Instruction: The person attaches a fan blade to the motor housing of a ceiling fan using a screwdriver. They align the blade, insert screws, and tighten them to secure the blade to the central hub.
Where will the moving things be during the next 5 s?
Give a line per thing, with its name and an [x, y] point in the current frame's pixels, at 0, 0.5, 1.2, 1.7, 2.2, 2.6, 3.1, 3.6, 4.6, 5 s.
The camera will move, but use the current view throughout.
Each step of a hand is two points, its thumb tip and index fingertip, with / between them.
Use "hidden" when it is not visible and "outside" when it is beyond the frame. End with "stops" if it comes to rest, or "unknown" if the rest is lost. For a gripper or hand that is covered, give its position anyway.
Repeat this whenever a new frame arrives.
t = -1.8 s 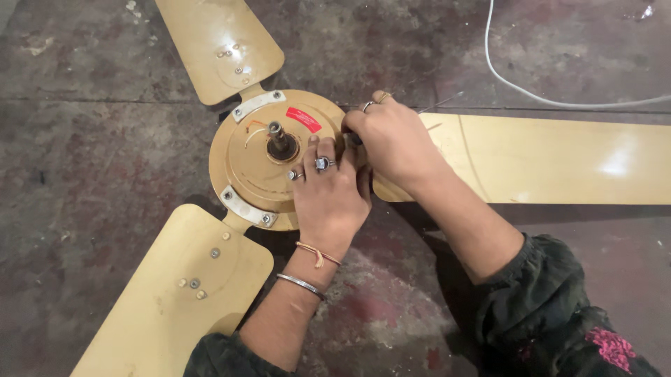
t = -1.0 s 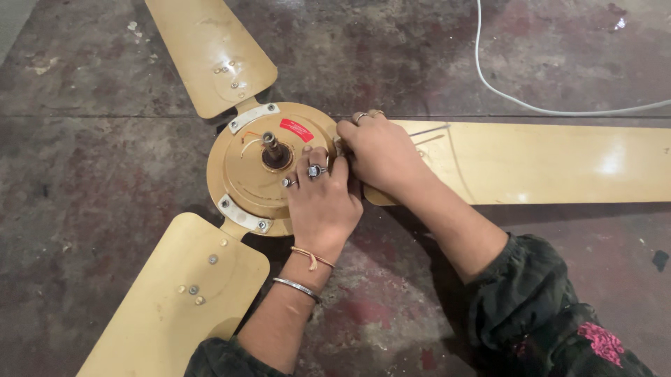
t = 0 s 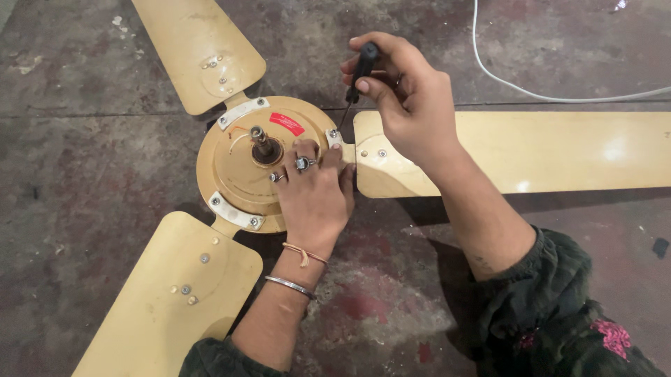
black-handled screwdriver: [359, 78] [361, 75] [358, 77] [357, 82] [353, 86] [346, 86] [363, 82] [358, 84] [354, 89] [481, 33]
right hand: [366, 81]/[359, 45] [369, 75]/[363, 35] [364, 76]/[367, 18] [369, 64]/[361, 39] [358, 70]/[366, 41] [343, 68]/[349, 31] [358, 46]/[387, 24] [347, 66]/[366, 45] [356, 87]/[344, 52] [431, 47]/[437, 21]

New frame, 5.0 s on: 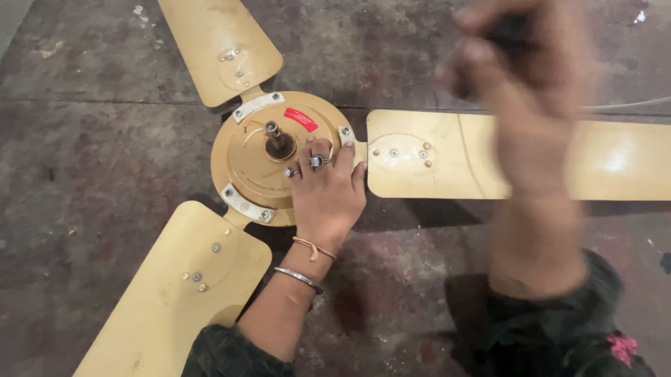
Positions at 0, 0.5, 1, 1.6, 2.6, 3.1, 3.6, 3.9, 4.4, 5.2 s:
black-handled screwdriver: [505, 38] hidden hidden hidden [382, 72] [376, 78] [372, 80] [375, 80] [368, 84] [367, 88]
right hand: [455, 49]/[463, 24] [447, 93]/[450, 70] [440, 101]/[444, 76] [442, 110]/[453, 82] [396, 48]/[407, 24] [393, 56]/[393, 31] [378, 58]/[381, 30] [382, 50]/[390, 21] [372, 66]/[379, 38] [368, 64]/[374, 43]

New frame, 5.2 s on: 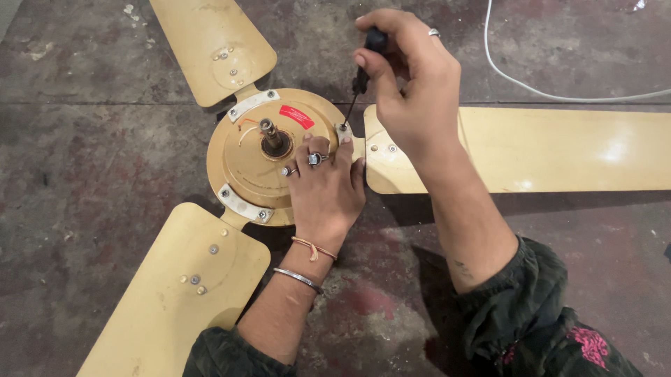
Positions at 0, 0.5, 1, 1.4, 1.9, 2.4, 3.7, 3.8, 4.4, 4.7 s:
black-handled screwdriver: [362, 76] [372, 68] [364, 72] [374, 70] [368, 73] [360, 75] [375, 74] [374, 70] [379, 66] [372, 73]
right hand: [363, 52]/[368, 29] [382, 47]/[378, 12] [373, 55]/[364, 12] [379, 44]/[399, 10] [366, 54]/[381, 23] [368, 62]/[357, 9] [373, 53]/[371, 11] [376, 54]/outside [365, 51]/outside [372, 57]/[379, 2]

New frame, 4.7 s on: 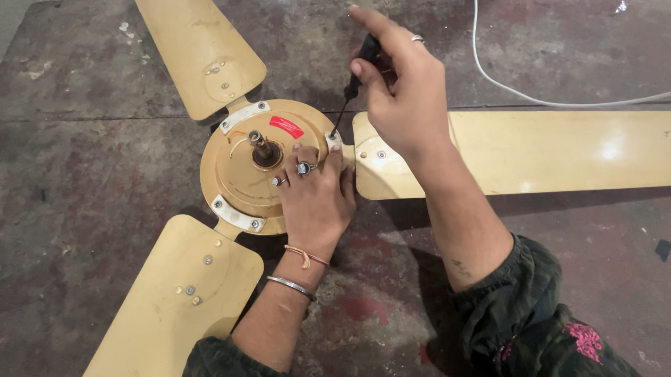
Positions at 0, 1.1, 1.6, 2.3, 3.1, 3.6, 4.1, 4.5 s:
right hand: [357, 65]/[359, 12] [347, 78]/[352, 13] [355, 81]/[357, 0] [354, 81]/[350, 22] [357, 67]/[364, 16] [368, 68]/[353, 26] [355, 74]/[350, 16] [358, 59]/[373, 24]

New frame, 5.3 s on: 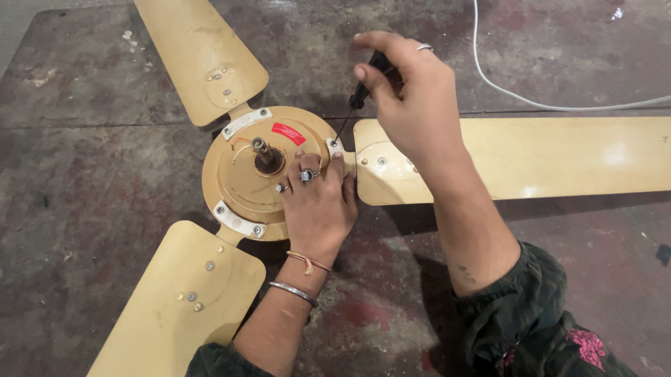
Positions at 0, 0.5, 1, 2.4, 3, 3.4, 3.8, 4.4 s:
black-handled screwdriver: [363, 91] [360, 92] [355, 96] [358, 96] [354, 95] stops
right hand: [361, 66]/[361, 34] [359, 70]/[369, 50] [358, 77]/[347, 51] [357, 77]/[362, 60] [347, 71]/[353, 38] [360, 76]/[340, 52] [350, 78]/[347, 59] [350, 72]/[352, 46]

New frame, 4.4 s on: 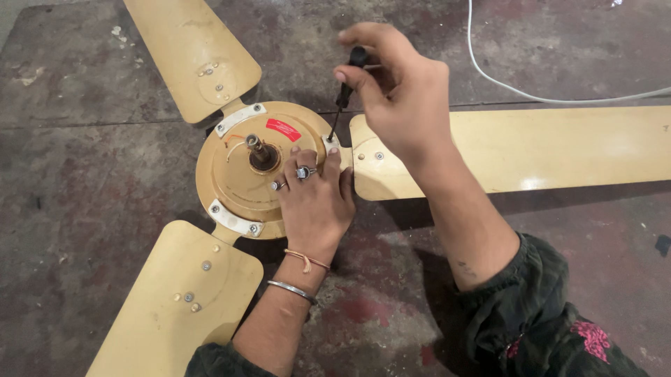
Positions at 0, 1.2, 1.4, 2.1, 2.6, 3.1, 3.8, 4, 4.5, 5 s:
right hand: [344, 65]/[345, 37] [335, 81]/[336, 64] [332, 82]/[337, 65] [336, 76]/[342, 59] [337, 72]/[337, 35] [351, 68]/[342, 47] [348, 69]/[328, 44] [352, 81]/[321, 44] [356, 72]/[352, 47] [355, 68]/[351, 41]

